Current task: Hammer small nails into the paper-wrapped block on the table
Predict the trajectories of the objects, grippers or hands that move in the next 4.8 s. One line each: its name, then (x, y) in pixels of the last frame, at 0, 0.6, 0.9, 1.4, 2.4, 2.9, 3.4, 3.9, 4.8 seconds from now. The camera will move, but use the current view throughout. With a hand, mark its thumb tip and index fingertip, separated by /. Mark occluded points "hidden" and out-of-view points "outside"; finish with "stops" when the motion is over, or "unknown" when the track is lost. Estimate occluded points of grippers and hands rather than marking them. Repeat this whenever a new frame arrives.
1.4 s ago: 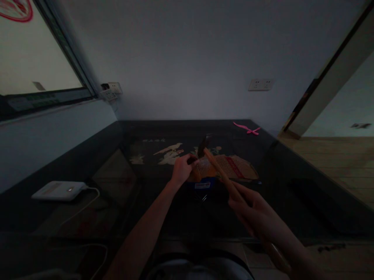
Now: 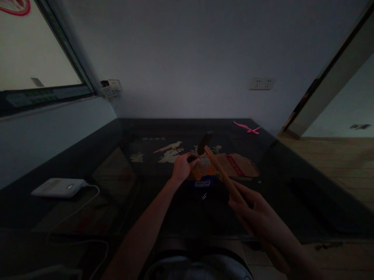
wooden-handled hammer: (228, 182) (227, 183) (225, 185) (227, 182) (223, 181) (220, 184) (223, 184) (252, 191) (265, 205)
left hand: (198, 160)/(197, 159) (198, 160)/(197, 158) (197, 160)/(197, 159) (198, 160)/(198, 159) (197, 161)/(195, 157) (196, 160)/(195, 159) (196, 161)/(195, 160) (191, 155)/(191, 149) (190, 199)/(189, 199)
right hand: (226, 200)/(221, 181) (225, 200)/(221, 182) (224, 201)/(219, 183) (225, 199)/(220, 181) (220, 199)/(216, 179) (216, 200)/(213, 181) (221, 202)/(217, 181) (254, 219)/(247, 194) (269, 238)/(262, 215)

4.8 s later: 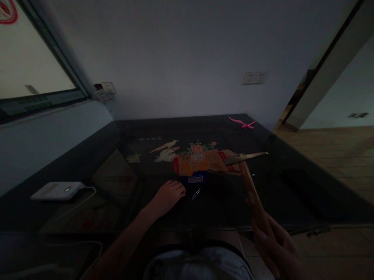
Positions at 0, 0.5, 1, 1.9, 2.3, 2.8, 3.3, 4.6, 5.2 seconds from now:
wooden-handled hammer: (254, 196) (250, 190) (247, 185) (218, 173) (219, 175) stops
small metal nail: hidden (187, 162) (193, 152) (194, 156) stops
left hand: (184, 195)/(183, 195) (184, 163)/(185, 163) (192, 152)/(192, 151) (193, 157)/(194, 156) stops
right hand: (254, 226)/(251, 206) (250, 219)/(250, 199) (246, 217)/(248, 197) (216, 186)/(213, 171) (217, 188)/(215, 173) stops

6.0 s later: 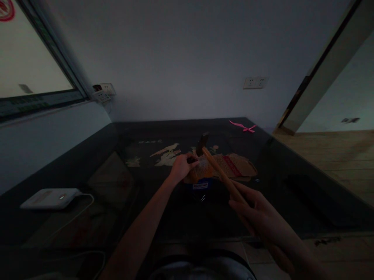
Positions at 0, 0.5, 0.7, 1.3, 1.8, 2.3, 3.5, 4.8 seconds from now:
wooden-handled hammer: (228, 184) (230, 183) (227, 187) (230, 184) (229, 184) (227, 186) (268, 205) (256, 195)
small metal nail: hidden hidden hidden hidden hidden hidden (199, 199) (204, 155)
left hand: (198, 163)/(198, 162) (197, 163)/(197, 162) (197, 163)/(197, 161) (198, 163)/(198, 162) (198, 163)/(197, 162) (198, 163)/(198, 162) (196, 203)/(199, 201) (202, 156)/(202, 155)
right hand: (227, 200)/(222, 180) (228, 199)/(224, 181) (225, 202)/(221, 183) (229, 200)/(223, 181) (227, 199)/(223, 180) (227, 202)/(221, 183) (276, 238)/(271, 215) (264, 227)/(260, 206)

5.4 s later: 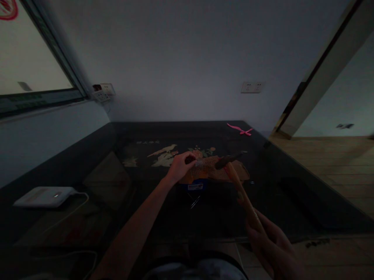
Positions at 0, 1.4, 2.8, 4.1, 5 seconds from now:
wooden-handled hammer: (244, 195) (227, 182) (226, 184) (227, 182) (229, 183)
right hand: (248, 225)/(246, 205) (225, 198)/(219, 181) stops

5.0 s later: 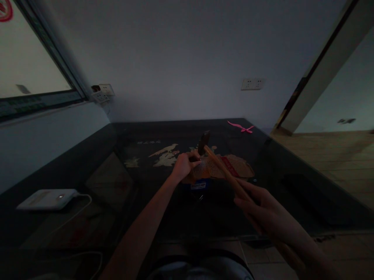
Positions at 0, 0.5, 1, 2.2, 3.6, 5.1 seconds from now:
wooden-handled hammer: (233, 182) (232, 183) (231, 184) (232, 184) (235, 182) (241, 190)
left hand: (200, 162)/(200, 162) (200, 163)/(200, 162) (200, 161)/(199, 162) (200, 162)/(199, 162) (201, 162)/(199, 162) (191, 162)/(190, 161)
right hand: (231, 197)/(226, 179) (231, 197)/(225, 179) (230, 199)/(223, 182) (230, 198)/(223, 181) (234, 196)/(228, 179) (239, 204)/(232, 186)

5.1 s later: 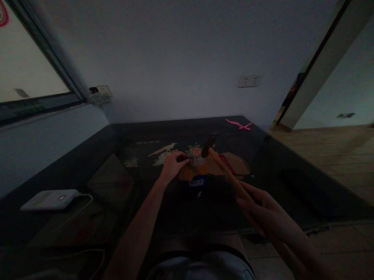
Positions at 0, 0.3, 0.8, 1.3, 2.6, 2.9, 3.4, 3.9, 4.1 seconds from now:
wooden-handled hammer: (236, 184) (234, 183) (236, 184) (236, 184) (237, 185) (237, 185) (231, 182) (225, 180) (240, 185)
left hand: (188, 160)/(188, 159) (188, 160)/(188, 159) (190, 161)/(190, 159) (189, 161)/(190, 160) (187, 161)/(187, 161) (188, 161)/(187, 161) (187, 161)/(188, 161) (188, 160)/(187, 155) (182, 157)/(182, 152)
right hand: (234, 198)/(228, 182) (233, 199)/(227, 181) (234, 198)/(229, 181) (235, 198)/(229, 182) (235, 199)/(229, 182) (235, 199)/(230, 181) (230, 197)/(223, 179) (223, 194)/(217, 177) (241, 203)/(233, 183)

